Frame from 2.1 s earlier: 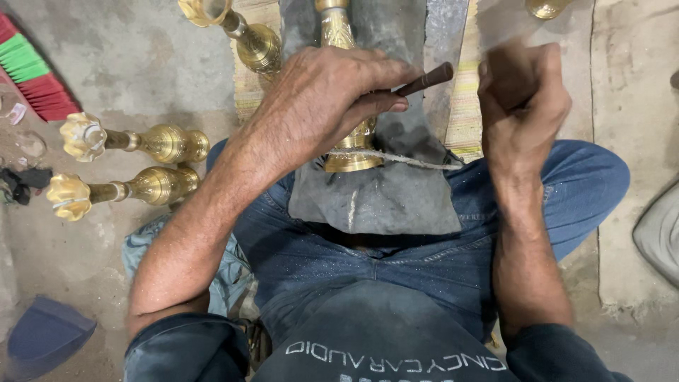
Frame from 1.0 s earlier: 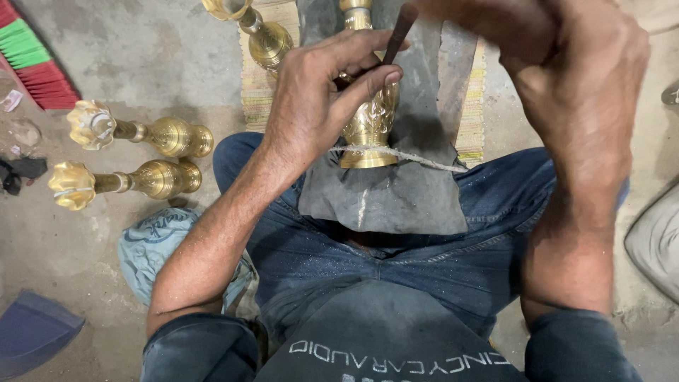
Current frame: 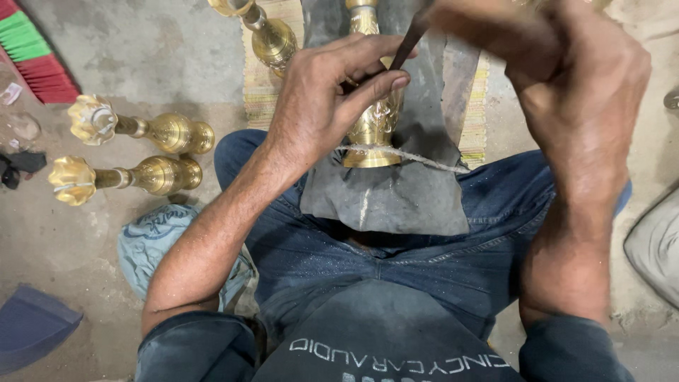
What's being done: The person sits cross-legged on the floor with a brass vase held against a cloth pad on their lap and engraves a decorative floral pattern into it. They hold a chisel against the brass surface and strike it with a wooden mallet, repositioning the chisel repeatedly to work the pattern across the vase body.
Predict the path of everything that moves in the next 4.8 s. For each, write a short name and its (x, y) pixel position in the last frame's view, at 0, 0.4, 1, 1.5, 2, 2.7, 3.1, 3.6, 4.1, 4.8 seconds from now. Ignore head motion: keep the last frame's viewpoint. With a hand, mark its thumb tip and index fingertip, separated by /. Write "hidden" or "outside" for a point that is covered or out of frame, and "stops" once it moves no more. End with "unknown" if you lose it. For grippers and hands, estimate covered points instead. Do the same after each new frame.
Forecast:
dark metal chisel: (405, 51) (407, 57) (430, 98) (428, 134) (424, 87) (420, 81) (377, 57) (345, 92) (354, 84) (291, 34)
wooden block mallet: (504, 32) (497, 36) (504, 106) (549, 171) (547, 150) (541, 56) (518, 6) (395, 37) (407, 31) outside
left hand: (403, 85)/(405, 47) (403, 90)/(405, 53) (412, 115)/(433, 86) (404, 143)/(423, 119) (404, 108)/(427, 79) (410, 106)/(421, 74) (383, 88)/(372, 56) (360, 97)/(344, 104) (369, 90)/(353, 89) (315, 49)/(308, 24)
right hand: (533, 64)/(542, 33) (521, 60)/(543, 45) (497, 92)/(516, 99) (511, 116)/(527, 127) (511, 105)/(526, 123) (518, 96)/(544, 82) (516, 45)/(525, 27) (483, 18)/(489, 7) (481, 25)/(483, 20) (389, 61)/outside

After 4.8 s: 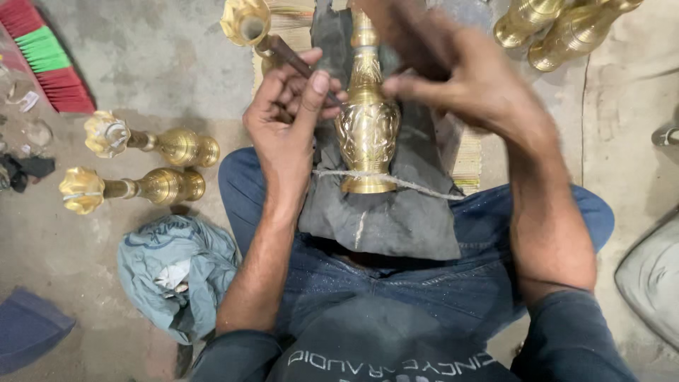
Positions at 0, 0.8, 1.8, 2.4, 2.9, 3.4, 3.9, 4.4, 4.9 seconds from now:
dark metal chisel: (299, 66) (377, 63) (392, 55) (393, 57) (395, 56) (368, 53) (354, 59) (360, 66) (360, 66)
wooden block mallet: (412, 36) (446, 2) (453, 16) (455, 2) (458, 8) (460, 11) (437, 20) (454, 21) (461, 19)
left hand: (321, 80)/(315, 56) (386, 84)/(381, 57) (395, 82)/(387, 57) (396, 85)/(392, 59) (394, 85)/(391, 55) (376, 78)/(375, 47) (364, 80)/(369, 51) (363, 89)/(375, 59) (361, 89)/(374, 59)
right hand: (389, 94)/(408, 17) (452, 42)/outside (472, 41)/(496, 19) (471, 40)/(486, 26) (482, 33)/(503, 5) (480, 45)/outside (486, 51)/(484, 15) (496, 47)/(502, 20) (493, 50)/(496, 10)

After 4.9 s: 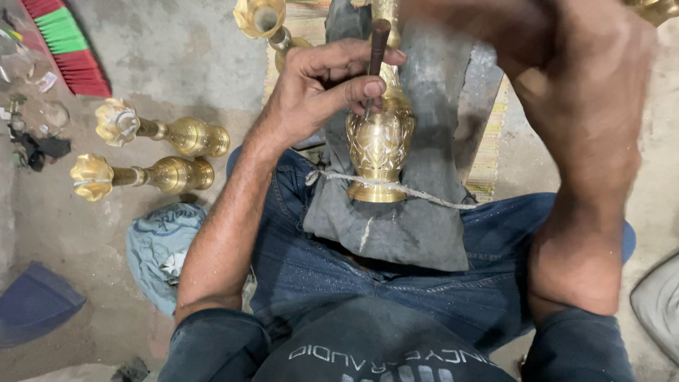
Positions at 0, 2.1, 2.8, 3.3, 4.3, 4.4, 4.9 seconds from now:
dark metal chisel: (376, 64) (355, 91) (356, 95) (362, 101) (357, 97) (355, 95) (360, 100)
wooden block mallet: (488, 19) (379, 21) (361, 36) (387, 46) (369, 43) (355, 33) (386, 52)
left hand: (375, 88)/(390, 57) (374, 95)/(357, 97) (376, 100)/(360, 102) (377, 101)/(360, 107) (374, 104)/(354, 85) (374, 103)/(355, 91) (374, 105)/(356, 99)
right hand: (520, 54)/(527, 11) (484, 21)/outside (504, 13)/outside (502, 23)/outside (495, 32)/(506, 4) (494, 36)/(506, 8) (493, 41)/(507, 15)

